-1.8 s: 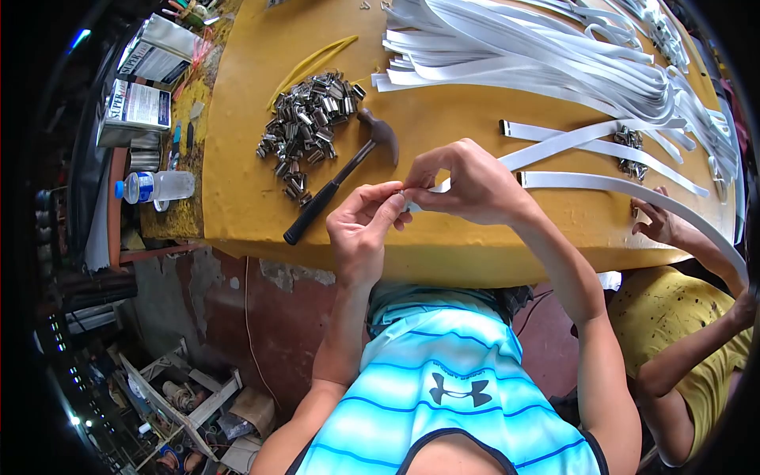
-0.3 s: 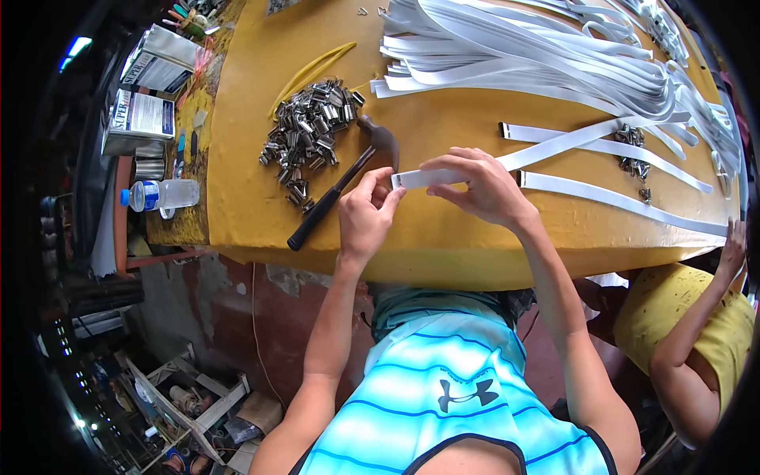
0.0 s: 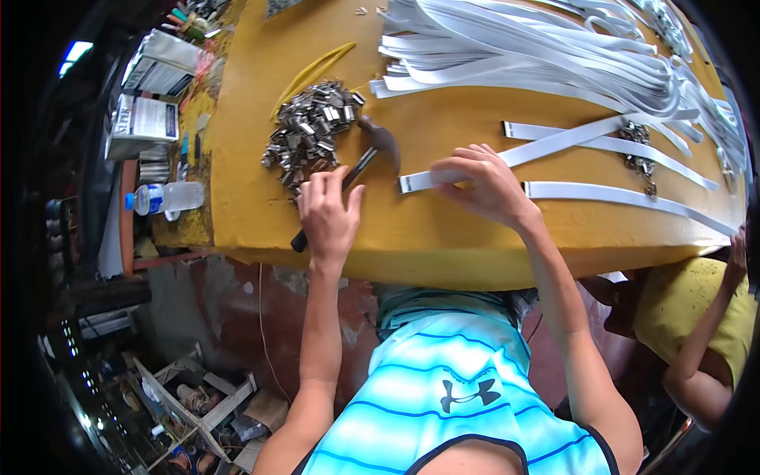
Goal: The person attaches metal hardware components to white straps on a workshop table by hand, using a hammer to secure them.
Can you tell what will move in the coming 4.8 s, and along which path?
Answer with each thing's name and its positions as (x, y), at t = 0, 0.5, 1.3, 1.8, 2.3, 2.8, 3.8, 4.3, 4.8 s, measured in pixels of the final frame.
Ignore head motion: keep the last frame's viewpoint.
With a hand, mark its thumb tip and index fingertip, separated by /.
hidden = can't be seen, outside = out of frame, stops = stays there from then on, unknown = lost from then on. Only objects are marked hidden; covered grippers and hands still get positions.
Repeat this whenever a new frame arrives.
claw hammer with black handle: (350, 177) (369, 219) (371, 217) (355, 191) (376, 186) (369, 184) (364, 176) stops
white strap: (546, 145) (542, 147) (554, 145) (605, 133) (626, 117) (614, 119) stops
white strap: hidden hidden hidden hidden hidden hidden (567, 76) (543, 108) (561, 114)
metal strap end clip: (405, 184) (404, 185) (404, 187) (440, 150) (515, 111) (515, 117) stops
left hand: (360, 186)/(348, 170) (364, 227)/(367, 196) (365, 230)/(370, 199) (348, 209)/(352, 186) (368, 196)/(369, 178) (367, 191)/(366, 177) outside (326, 125)/(333, 110) (255, 174)/(259, 160)
right hand: (442, 188)/(438, 172) (443, 188)/(439, 173) (443, 187)/(438, 174) (477, 165)/(476, 144) (546, 125)/(552, 105) (547, 121)/(552, 103) (577, 117)/(571, 110) (534, 120)/(515, 126) (638, 117)/(629, 109)

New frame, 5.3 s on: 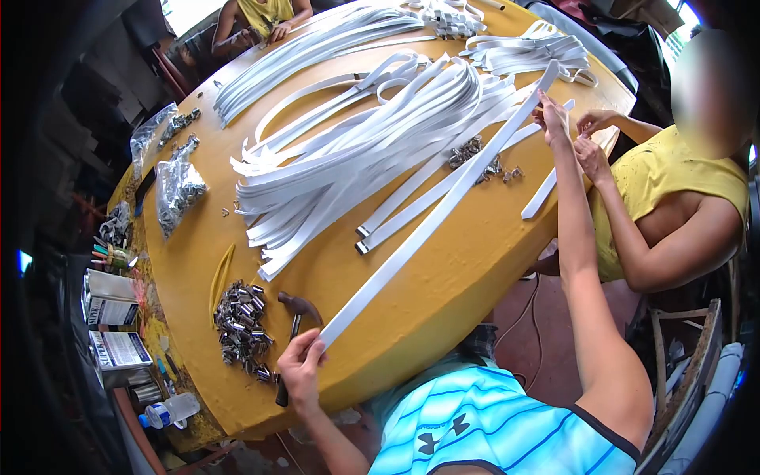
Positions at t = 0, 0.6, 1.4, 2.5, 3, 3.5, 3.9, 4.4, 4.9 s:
white strap: (439, 214) (448, 206) (423, 220) (431, 224) (430, 228) (422, 233) (423, 236) (413, 245) (416, 247)
metal strap end clip: hidden hidden hidden (353, 315) (351, 315) (342, 325) (336, 329) stops
left hand: (321, 340)/(317, 331) (358, 314)/(356, 307) (258, 351)/(255, 348) (349, 318)/(353, 321) (347, 320)/(343, 314) (334, 326)/(335, 317) (326, 330)/(327, 322) (330, 328)/(331, 320) (337, 331)/(336, 320)
right hand: (536, 91)/(530, 97) (412, 241)/(405, 234) (370, 313)/(353, 304) (356, 314)/(358, 308) (352, 314)/(356, 310) (369, 317)/(339, 299) (355, 306)/(328, 275) (360, 324)/(344, 318) (361, 327)/(346, 319)

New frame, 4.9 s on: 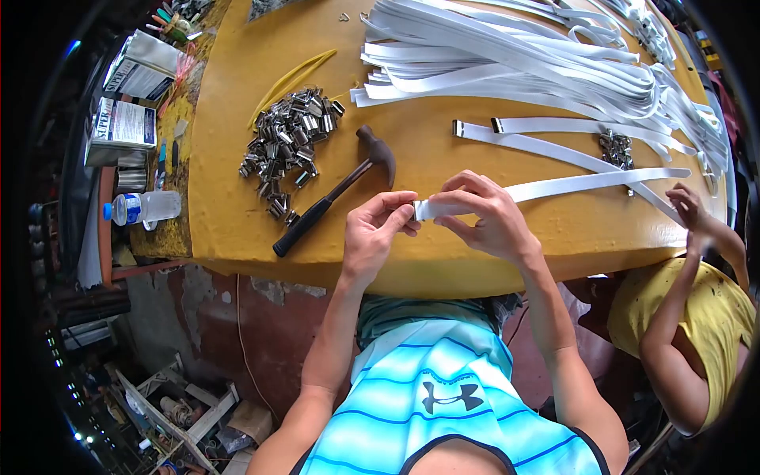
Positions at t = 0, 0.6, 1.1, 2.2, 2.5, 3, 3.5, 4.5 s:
white strap: (560, 185) (556, 187) (558, 191) (551, 190) (550, 190) (556, 197) (554, 209) (553, 200)
right hand: (441, 221)/(435, 202) (433, 218)/(430, 204) (430, 213)/(426, 203) (428, 226)/(425, 207) (424, 224)/(424, 211) (433, 203)/(436, 194) (421, 206)/(425, 205) (419, 206)/(423, 199)

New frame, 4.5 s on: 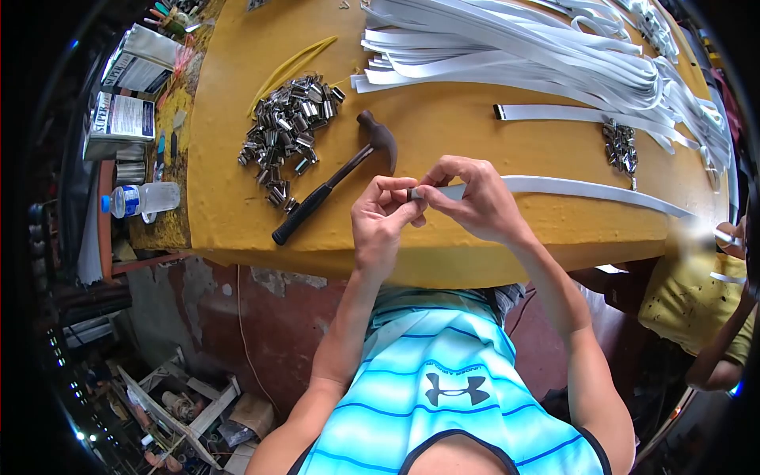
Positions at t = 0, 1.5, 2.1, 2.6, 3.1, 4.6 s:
claw hammer with black handle: (337, 178) (397, 207) (396, 216) (383, 155) (426, 143) (426, 143)
white strap: (558, 186) (563, 184) (564, 184) (564, 186) (564, 183) (604, 120)
metal strap end clip: (412, 195) (418, 175) (425, 173) (412, 180) (364, 203) (506, 107)
left hand: (419, 197)/(412, 178) (377, 220)/(389, 183) (374, 231)/(387, 195) (345, 175)/(354, 152) (372, 196)/(372, 189) (451, 27)/(459, 17)
right hand: (421, 191)/(425, 184) (439, 180)/(440, 164) (438, 181)/(439, 164) (439, 195)/(440, 175) (602, 182)/(593, 163) (548, 176)/(548, 165)

